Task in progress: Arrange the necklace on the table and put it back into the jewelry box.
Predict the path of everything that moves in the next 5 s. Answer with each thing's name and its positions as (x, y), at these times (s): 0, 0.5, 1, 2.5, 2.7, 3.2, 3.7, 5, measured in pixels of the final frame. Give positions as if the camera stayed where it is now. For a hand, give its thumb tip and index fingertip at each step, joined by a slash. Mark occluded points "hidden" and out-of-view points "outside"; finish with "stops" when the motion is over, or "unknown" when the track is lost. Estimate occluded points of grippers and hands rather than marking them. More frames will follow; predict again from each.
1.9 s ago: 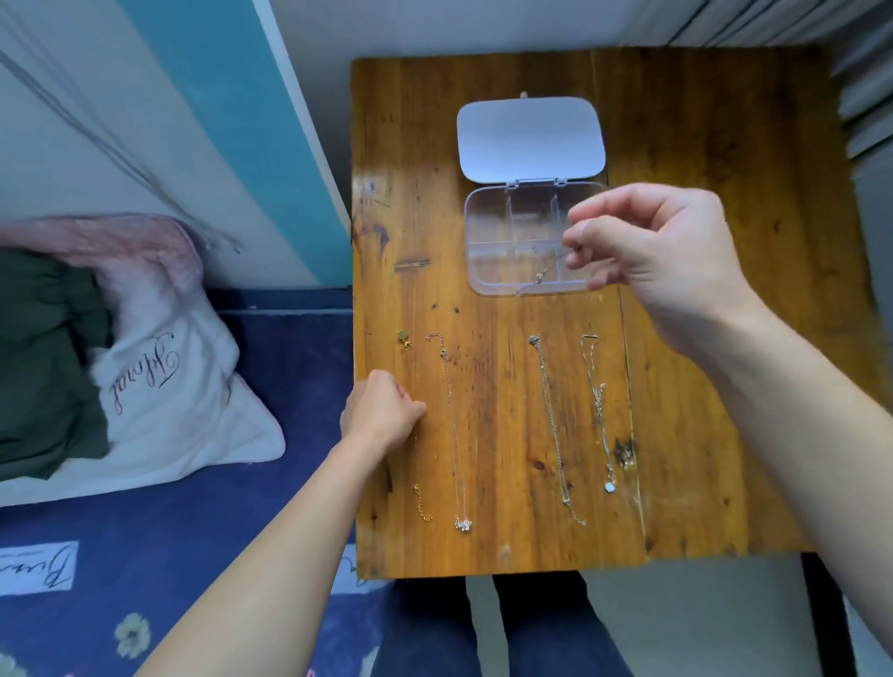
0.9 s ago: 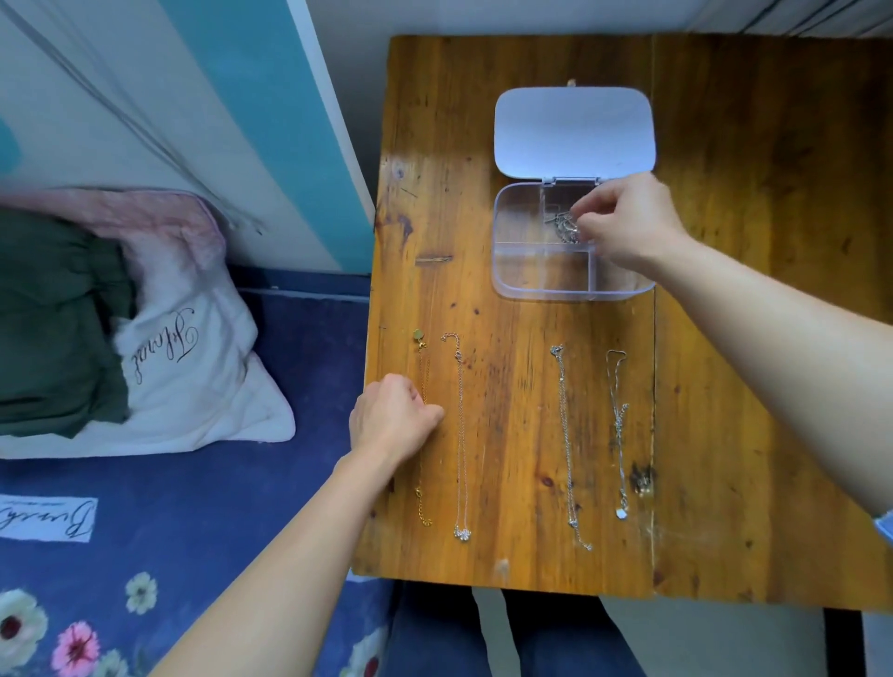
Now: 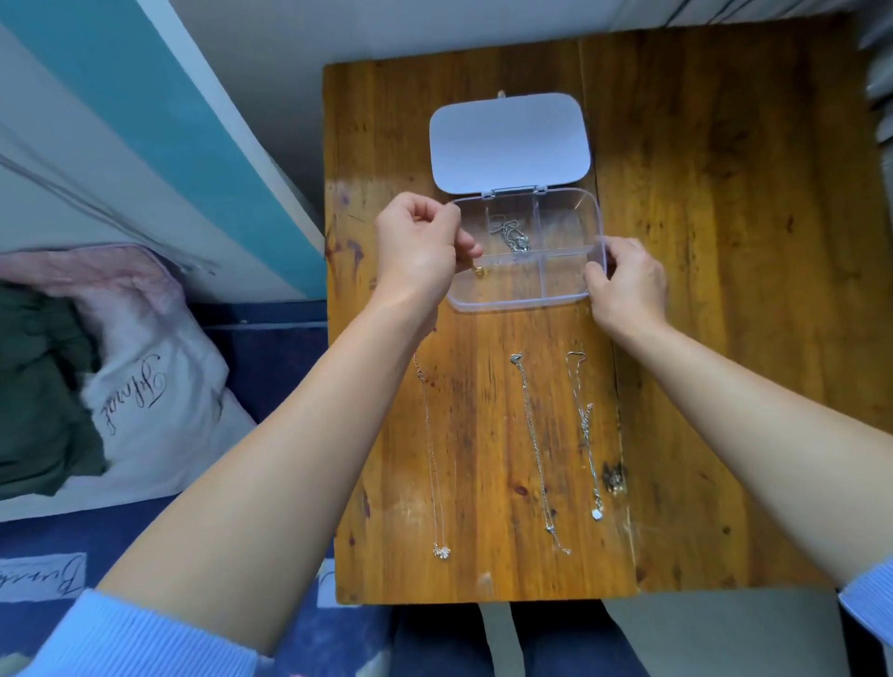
gold necklace: (477, 268) (470, 281) (464, 290) stops
thin necklace with flower pendant: (431, 461) (431, 461) (431, 461) (431, 461) (431, 461) (431, 461) (432, 460) (456, 244)
silver chain necklace: (534, 447) (534, 447) (534, 447) (537, 263) (526, 276) (523, 275) (516, 284) (516, 284)
left hand: (445, 219)/(450, 221) (468, 261)/(460, 270) (441, 316)/(424, 327) (433, 439)/(426, 451) (434, 439)/(427, 451) (434, 440)/(427, 452) (431, 443)/(426, 454) (450, 206)/(452, 215)
right hand: (595, 260)/(594, 246) (598, 261)/(595, 245) (590, 256)/(608, 240) (562, 206)/(555, 208) (550, 235)/(543, 238) (534, 248)/(534, 265) (578, 251)/(587, 234) (606, 268)/(604, 256)

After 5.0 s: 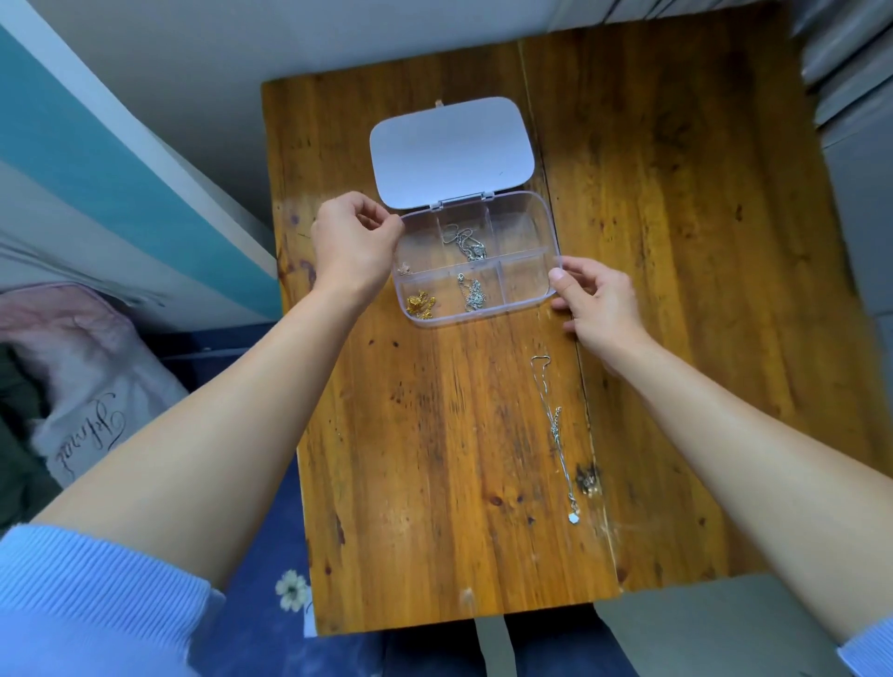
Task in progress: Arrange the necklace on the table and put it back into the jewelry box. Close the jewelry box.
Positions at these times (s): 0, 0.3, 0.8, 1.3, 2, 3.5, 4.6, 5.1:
silver necklace with round pendant: (555, 433) (555, 433) (555, 433) (560, 437) (563, 452) (836, 330) (826, 320) (826, 320)
left hand: (391, 219)/(395, 228) (410, 243)/(404, 248) (502, 345)/(502, 342) (556, 426)/(557, 420) (515, 414)/(524, 414) (795, 251)/(816, 251) (471, 246)/(475, 246) (392, 272)/(399, 274)
right hand: (557, 268)/(555, 256) (555, 269)/(556, 255) (590, 371)/(591, 367) (567, 503)/(579, 515) (608, 500)/(613, 496) (853, 424)/(870, 420) (608, 264)/(608, 266) (526, 147)/(551, 124)

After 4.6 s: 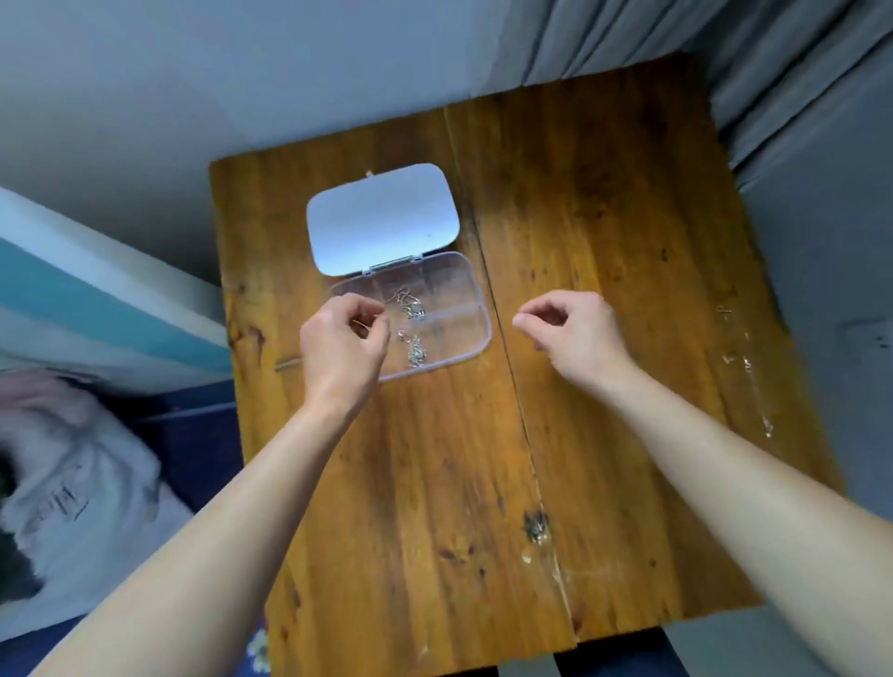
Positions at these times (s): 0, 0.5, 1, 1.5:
clear jewelry box with white lid: (406, 293) (406, 293) (395, 288) (402, 318)
left hand: (381, 314)/(386, 314) (317, 340)/(327, 339) (311, 338)/(322, 332) (303, 330)/(330, 340)
right hand: (515, 319)/(517, 320) (438, 211)/(462, 187) (444, 214)/(447, 204) (471, 306)/(461, 281)

